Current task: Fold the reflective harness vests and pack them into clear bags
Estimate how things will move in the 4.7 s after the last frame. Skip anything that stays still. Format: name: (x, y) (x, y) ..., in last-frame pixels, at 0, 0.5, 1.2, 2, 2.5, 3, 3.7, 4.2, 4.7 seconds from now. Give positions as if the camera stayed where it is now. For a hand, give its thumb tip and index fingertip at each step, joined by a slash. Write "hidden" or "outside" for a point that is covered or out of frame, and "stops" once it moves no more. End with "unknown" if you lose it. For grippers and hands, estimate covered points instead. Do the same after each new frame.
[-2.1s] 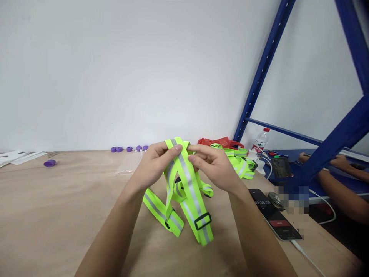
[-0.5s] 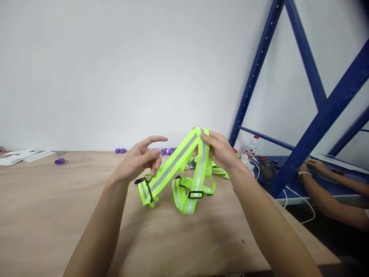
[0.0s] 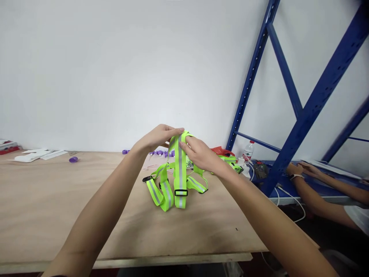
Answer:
neon yellow reflective harness vest: (178, 173) (173, 159) (169, 183) (174, 156) (177, 192) (173, 203) (174, 198) (170, 194) (170, 192)
left hand: (188, 130)/(179, 142) (205, 88)/(184, 113) (164, 117)/(164, 134) (144, 138)/(139, 145) (152, 145)/(152, 144) (152, 168)/(152, 167) (145, 223)/(152, 214) (134, 234)/(130, 220) (134, 227)/(136, 215)
right hand: (179, 142)/(187, 149) (201, 118)/(201, 129) (174, 129)/(177, 143) (204, 90)/(217, 112) (192, 126)/(193, 136) (188, 164)/(189, 168) (206, 209)/(212, 217) (207, 206)/(199, 198) unknown

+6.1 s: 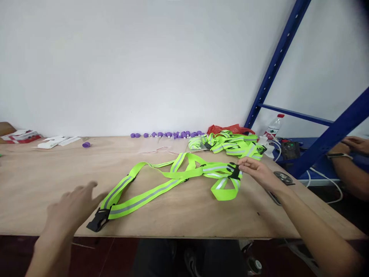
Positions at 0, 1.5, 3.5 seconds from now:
neon yellow reflective harness vest: (176, 177) (190, 174) (199, 165)
right hand: (237, 166)/(237, 166) (261, 169)/(258, 172) (267, 131)/(281, 132)

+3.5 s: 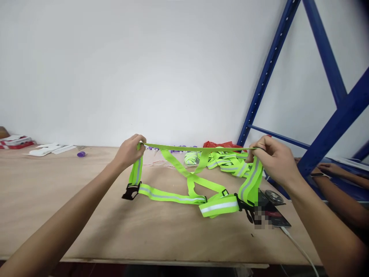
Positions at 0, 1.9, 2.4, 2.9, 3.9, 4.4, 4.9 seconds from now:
neon yellow reflective harness vest: (193, 181) hidden (180, 191) (196, 213) (186, 212) (171, 187) (173, 198)

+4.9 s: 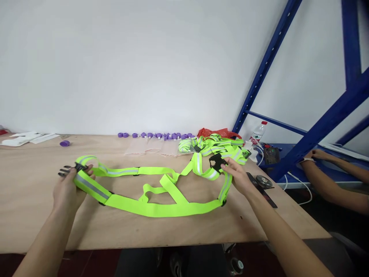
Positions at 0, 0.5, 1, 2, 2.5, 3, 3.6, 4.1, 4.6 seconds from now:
neon yellow reflective harness vest: (164, 187) (171, 186) (167, 184) (165, 186) (167, 185) (167, 186) (167, 187) (168, 185) (173, 190)
left hand: (76, 168)/(82, 164) (144, 144)/(148, 138) (167, 174)/(167, 161) (168, 174)/(168, 162) (165, 176)/(165, 165) (168, 177)/(166, 166) (168, 178)/(166, 166) (165, 172)/(161, 164) (163, 194)/(164, 176)
right hand: (220, 164)/(219, 162) (198, 151)/(197, 149) (193, 164)/(183, 160) (188, 169)/(178, 165) (183, 169)/(177, 165) (182, 172)/(176, 168) (181, 174)/(175, 170) (187, 175)/(182, 156) (215, 193)/(208, 188)

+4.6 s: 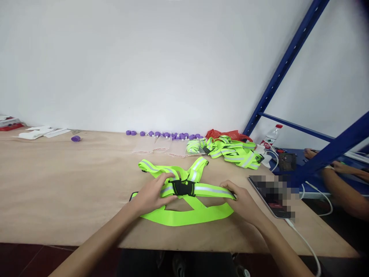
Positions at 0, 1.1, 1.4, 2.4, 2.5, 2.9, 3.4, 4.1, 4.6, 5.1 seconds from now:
neon yellow reflective harness vest: (184, 192) (188, 199) (185, 206) (187, 209) (188, 209) (189, 206) (188, 209) (183, 207) (182, 209) (180, 207)
left hand: (174, 196)/(175, 177) (132, 210)/(138, 203) (132, 233)/(142, 219) (194, 257)/(203, 235) (191, 254)/(202, 236) (181, 254)/(202, 234) (199, 258)/(202, 235) (201, 256)/(203, 236) (200, 247)/(202, 235) (191, 242)/(203, 233)
right hand: (228, 199)/(221, 193) (248, 220)/(242, 212) (244, 224)/(236, 219) (204, 164)/(202, 161) (205, 161)/(203, 158) (211, 152)/(211, 149) (187, 153)/(188, 151) (157, 170)/(162, 161) (153, 172)/(156, 166) (159, 164)/(158, 159)

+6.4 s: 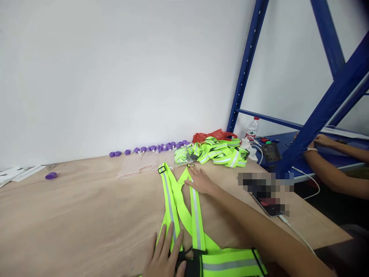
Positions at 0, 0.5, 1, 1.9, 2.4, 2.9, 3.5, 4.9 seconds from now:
left hand: (178, 253)/(183, 231) (179, 256)/(184, 229) (149, 255)/(157, 224) (193, 273)/(191, 234) (192, 269)/(188, 233) (190, 269)/(186, 240) (187, 260)/(187, 238) unknown
right hand: (184, 180)/(187, 168) (198, 180)/(195, 170) (290, 250)/(282, 243) (175, 185)/(180, 172) (165, 169)/(165, 164) unknown

